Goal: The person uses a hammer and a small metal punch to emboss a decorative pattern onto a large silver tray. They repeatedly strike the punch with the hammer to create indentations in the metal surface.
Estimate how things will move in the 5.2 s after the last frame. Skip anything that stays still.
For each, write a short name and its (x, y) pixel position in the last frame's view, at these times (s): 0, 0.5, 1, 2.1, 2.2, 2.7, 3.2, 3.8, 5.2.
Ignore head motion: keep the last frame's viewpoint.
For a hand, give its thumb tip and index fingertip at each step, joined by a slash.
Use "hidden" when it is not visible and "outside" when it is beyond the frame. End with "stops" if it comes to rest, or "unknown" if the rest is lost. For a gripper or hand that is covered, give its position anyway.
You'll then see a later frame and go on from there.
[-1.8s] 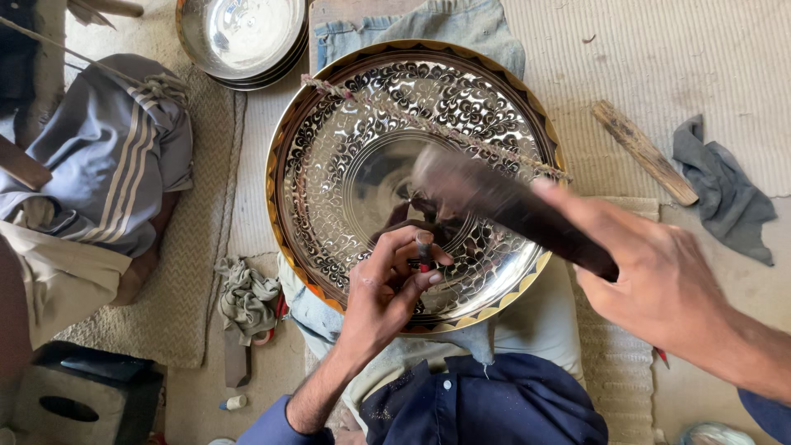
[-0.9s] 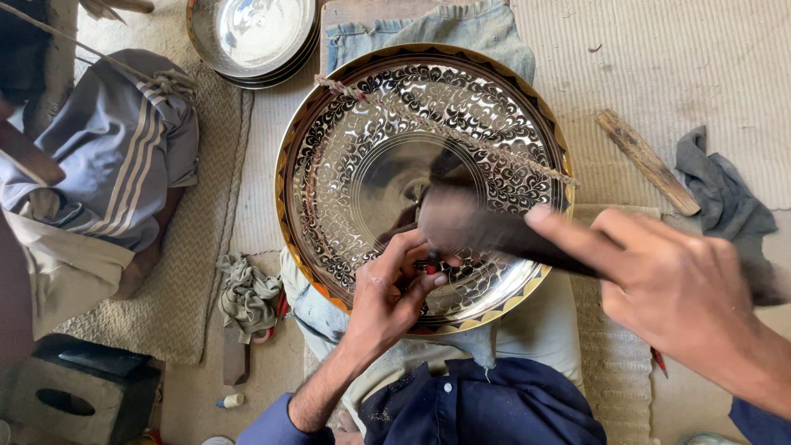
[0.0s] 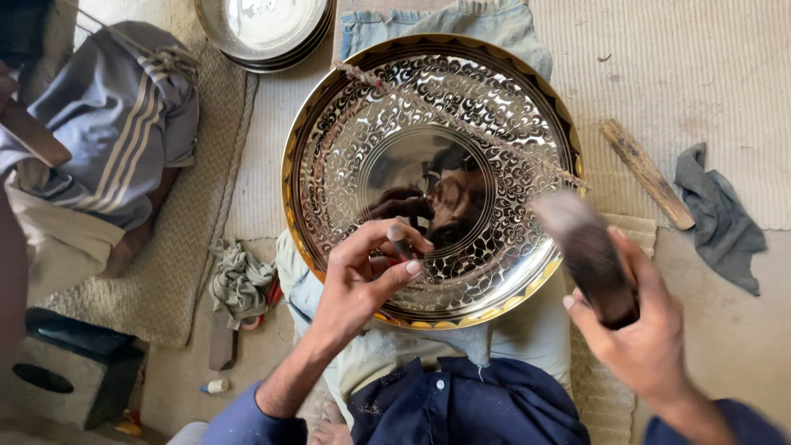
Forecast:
dark wooden mallet stick: (597, 269) (629, 321) (614, 341) (583, 309) (615, 294) (595, 302) (600, 296) (576, 304) (591, 250)
small metal punch with red band: (403, 246) (472, 280) (476, 294) (480, 285) (479, 283) (480, 282) (477, 285) (464, 275) (468, 258)
left hand: (419, 266)/(413, 233) (464, 308)/(500, 263) (454, 309)/(505, 283) (466, 308)/(503, 269) (467, 308)/(505, 267) (462, 301)/(503, 266) (463, 306)/(502, 270) (458, 294)/(495, 269) (462, 282)/(482, 240)
right hand: (574, 301)/(611, 246) (559, 354)/(598, 334) (588, 361)/(609, 350) (599, 339)/(623, 279) (594, 337)/(629, 274) (600, 337)/(612, 277) (598, 337)/(628, 271) (585, 335)/(607, 286) (581, 303)/(613, 233)

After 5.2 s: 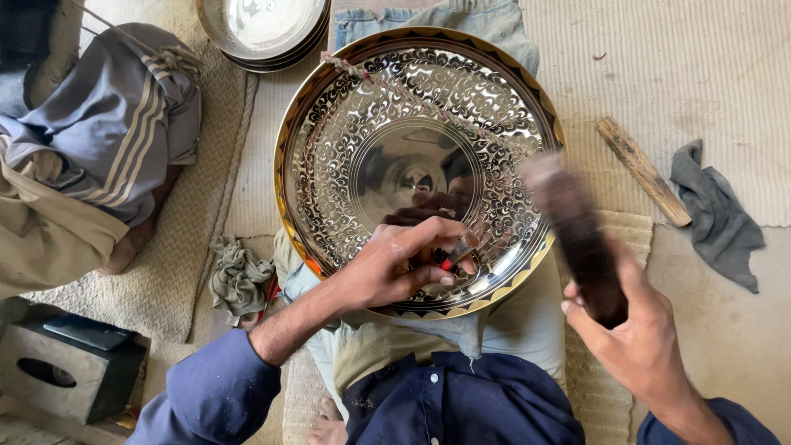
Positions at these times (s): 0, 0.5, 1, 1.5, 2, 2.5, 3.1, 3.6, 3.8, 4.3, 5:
dark wooden mallet stick: (581, 247) (551, 252) (561, 251) (553, 254) (589, 244) (554, 255) (554, 227) (550, 237) (549, 236) (563, 222) (572, 216)
small metal punch with red band: (456, 253) (454, 254) (453, 255) (454, 258) (439, 240) (440, 248) (444, 243) (445, 246) (445, 245) (448, 243) (434, 234)
left hand: (450, 277)/(470, 235) (447, 275)/(463, 230) (447, 277)/(467, 238) (447, 278)/(465, 239) (442, 262)/(446, 222) (447, 265)/(450, 226) (448, 263)/(452, 222) (446, 265)/(453, 225) (445, 264)/(454, 224) (442, 261)/(455, 220) (435, 253)/(437, 215)
right hand: (572, 301)/(602, 230) (580, 292)/(574, 222) (575, 300)/(583, 219) (585, 299)/(573, 226) (577, 285)/(627, 220) (577, 279)/(577, 218) (572, 266)/(570, 190) (589, 265)/(554, 204) (592, 269)/(558, 205) (589, 264)/(577, 191) (602, 250)/(627, 186)

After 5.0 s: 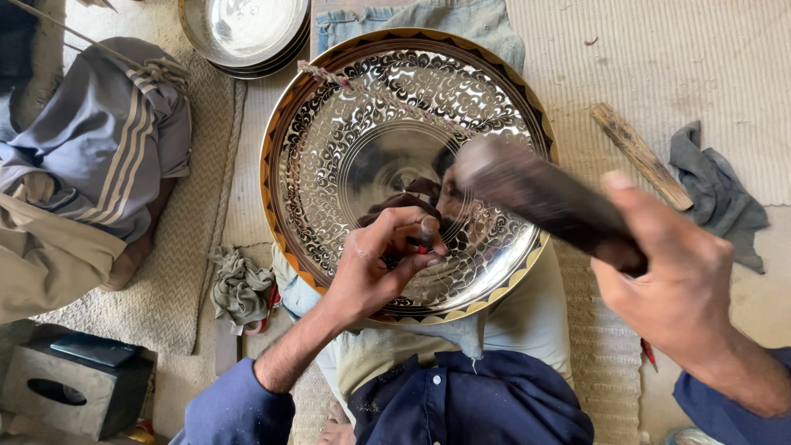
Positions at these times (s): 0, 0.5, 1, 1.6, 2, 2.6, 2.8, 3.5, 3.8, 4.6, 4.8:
dark wooden mallet stick: (566, 213) (556, 190) (560, 234) (561, 233) (546, 224) (556, 222) (561, 204) (551, 207) (561, 219) stops
small metal punch with red band: (425, 237) (425, 237) (424, 245) (423, 242) (425, 243) (412, 225) (419, 233) (414, 227) (418, 237) stops
left hand: (428, 256)/(427, 218) (430, 254)/(427, 217) (427, 255)/(430, 220) (424, 256)/(433, 219) (424, 257)/(434, 220) (424, 245)/(411, 209) (426, 247)/(422, 215) (428, 245)/(413, 210) (430, 245)/(417, 212) (429, 246)/(420, 210) (427, 244)/(423, 215)
right hand: (600, 246)/(620, 180) (567, 251)/(559, 173) (577, 241)/(544, 178) (594, 250)/(562, 179) (591, 258)/(559, 181) (601, 248)/(567, 182) (607, 231)/(592, 165) (598, 229)/(548, 160) (593, 232)/(542, 168) stops

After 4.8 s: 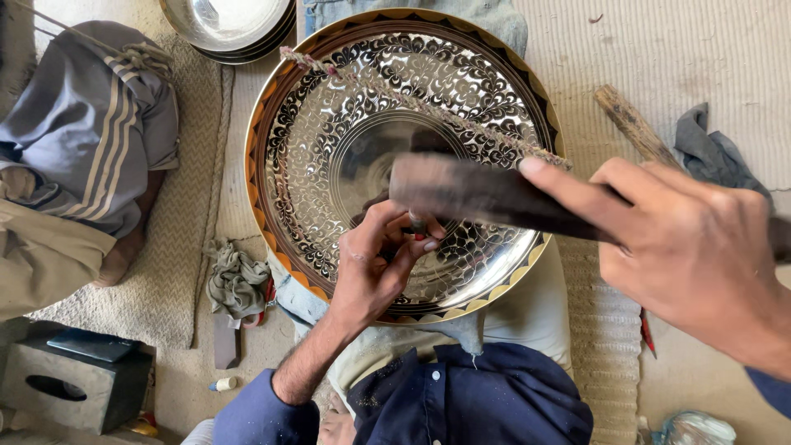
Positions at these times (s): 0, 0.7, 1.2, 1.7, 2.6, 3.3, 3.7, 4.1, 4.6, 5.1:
dark wooden mallet stick: (569, 208) (553, 185) (631, 285) (648, 323) (599, 301) (615, 293) (622, 289) (599, 294) (588, 284) (579, 278)
small metal punch with red band: (418, 229) (423, 227) (427, 240) (463, 291) (469, 288) (471, 290) (471, 291) (468, 288) (459, 249) (456, 270)
left hand: (425, 237)/(421, 207) (427, 242)/(425, 206) (432, 268)/(436, 220) (450, 317)/(492, 271) (448, 310)/(493, 269) (449, 308)/(498, 272) (445, 305)/(498, 271) (445, 303)/(498, 269) (452, 284)/(466, 230) (455, 298)/(475, 247)
right hand: (606, 222)/(549, 154) (608, 217)/(549, 164) (546, 296)/(569, 287) (568, 347)/(602, 334) (608, 337)/(635, 283) (632, 330)/(643, 271) (641, 330)/(640, 271) (637, 324)/(632, 272) (601, 310)/(624, 262) (610, 296)/(582, 247)

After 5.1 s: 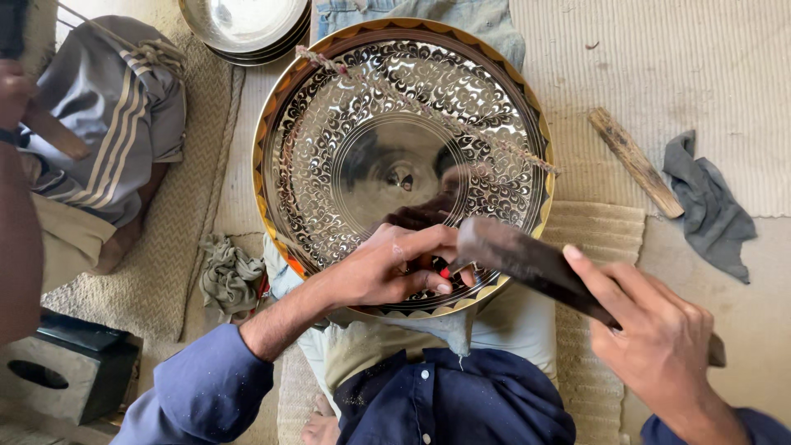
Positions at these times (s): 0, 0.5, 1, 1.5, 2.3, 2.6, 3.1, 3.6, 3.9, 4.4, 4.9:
dark wooden mallet stick: (571, 284) (592, 248) (587, 278) (606, 250) (591, 282) (595, 249) (706, 226) (558, 250) (565, 253) (582, 242) (581, 254)
left hand: (452, 293)/(474, 245) (449, 293)/(474, 245) (448, 292)/(470, 246) (447, 293)/(473, 246) (452, 292)/(476, 245) (450, 281)/(473, 237) stops
right hand: (599, 304)/(576, 253) (588, 304)/(616, 222) (611, 307)/(585, 245) (604, 302)/(640, 218) (627, 310)/(594, 252) (605, 288)/(619, 240) (616, 272)/(692, 218) (596, 287)/(578, 222) (605, 292)/(595, 219) (602, 284)/(611, 211) (624, 288)/(613, 214)

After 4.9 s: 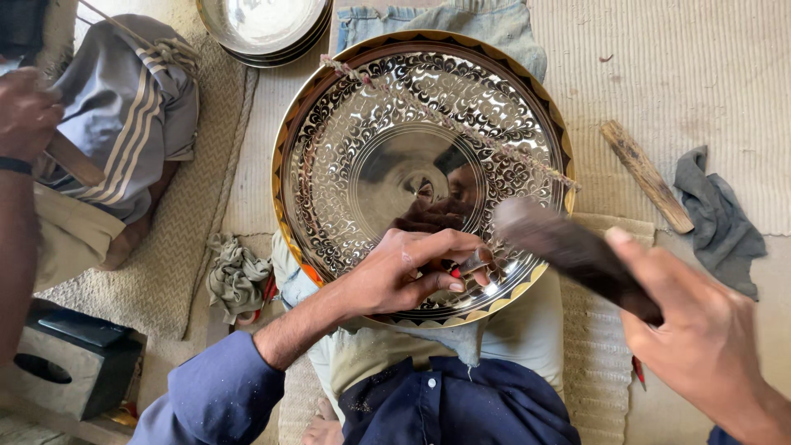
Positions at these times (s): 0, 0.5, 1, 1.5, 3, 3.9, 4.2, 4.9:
dark wooden mallet stick: (591, 265) (604, 283) (592, 259) (571, 266) (580, 235) (713, 250) (561, 262) (575, 272)
left hand: (458, 287)/(483, 247) (457, 284)/(482, 250) (454, 269)/(476, 235) (459, 277)/(482, 242) (456, 276)/(480, 239) (463, 281)/(490, 244) stops
right hand: (634, 300)/(625, 226) (634, 300)/(593, 247) (631, 287)/(627, 227) (606, 280)/(563, 225) (603, 275)/(619, 196) (607, 290)/(644, 269) (599, 294)/(595, 240) (626, 309)/(601, 247)

